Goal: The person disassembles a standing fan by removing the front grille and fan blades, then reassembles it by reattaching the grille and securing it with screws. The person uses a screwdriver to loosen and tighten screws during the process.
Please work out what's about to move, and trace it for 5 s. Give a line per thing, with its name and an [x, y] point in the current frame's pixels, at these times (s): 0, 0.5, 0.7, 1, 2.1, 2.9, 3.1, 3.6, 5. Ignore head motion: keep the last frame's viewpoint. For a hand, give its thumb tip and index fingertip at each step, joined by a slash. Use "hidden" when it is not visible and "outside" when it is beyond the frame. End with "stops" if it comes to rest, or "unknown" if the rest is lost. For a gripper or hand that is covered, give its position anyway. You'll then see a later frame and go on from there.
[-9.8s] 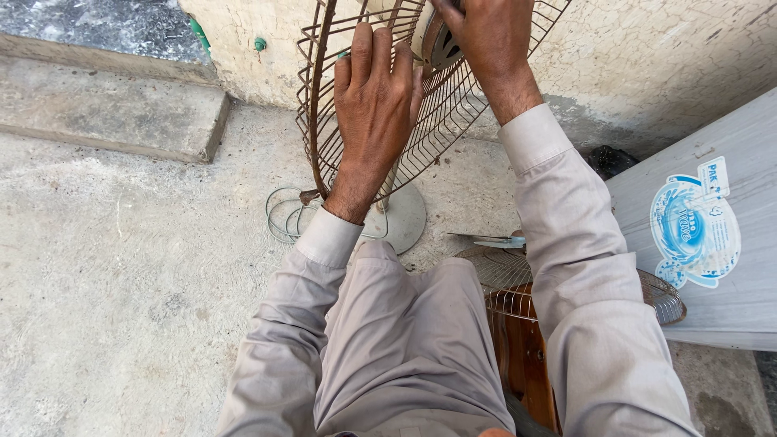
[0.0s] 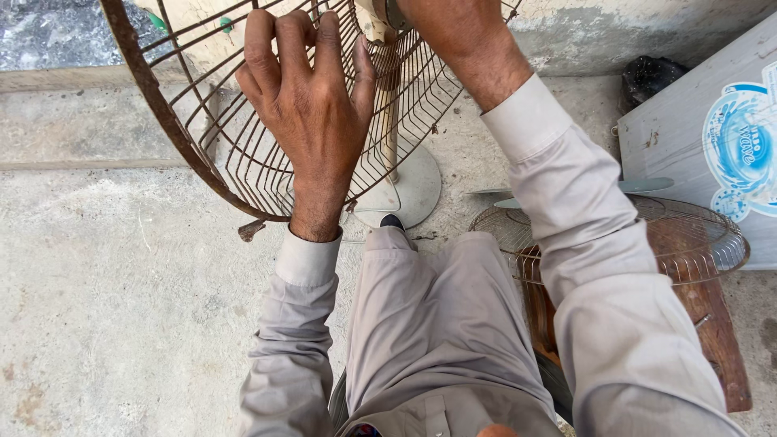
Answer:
rusty wire rear fan grille: [310, 67] [356, 56] [367, 48] [306, 189] [306, 189] [306, 189] [306, 189] [306, 189] [306, 85]
small metal screw: hidden hidden hidden hidden [671, 389] [637, 348] [533, 258] [359, 137] hidden
left hand: [353, 51]/[323, 25] [361, 61]/[346, 29] [359, 82]/[361, 28] [443, 141]/[455, 94] [651, 390]/[699, 382] [588, 328]/[626, 312] [508, 254]/[520, 232] [351, 155]/[346, 138] [312, 58]/[303, 45]

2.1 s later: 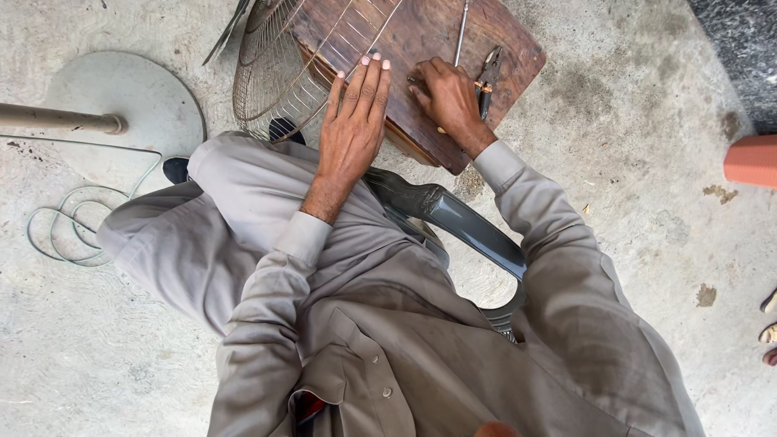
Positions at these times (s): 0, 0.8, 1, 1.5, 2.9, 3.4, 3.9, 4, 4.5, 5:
small metal screw: [413, 80] [328, 89] [56, 149] outside hidden hidden hidden hidden hidden hidden
left hand: [378, 107]/[385, 65] [231, 138]/[193, 99] outside outside outside outside outside outside outside outside
right hand: [414, 91]/[421, 73] [329, 93]/[328, 84] [71, 150]/[56, 140] outside unknown

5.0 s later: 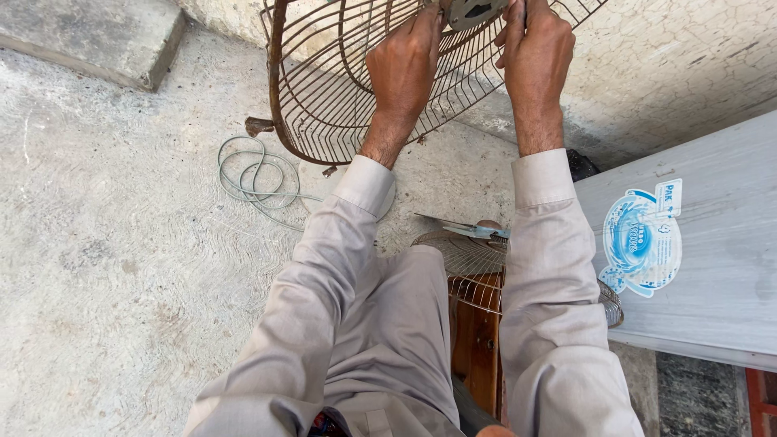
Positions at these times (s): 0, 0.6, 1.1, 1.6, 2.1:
right hand: outside [516, 2]/[512, 11] [517, 7]/[512, 17] [514, 8]/[510, 21] [514, 10]/[508, 26]

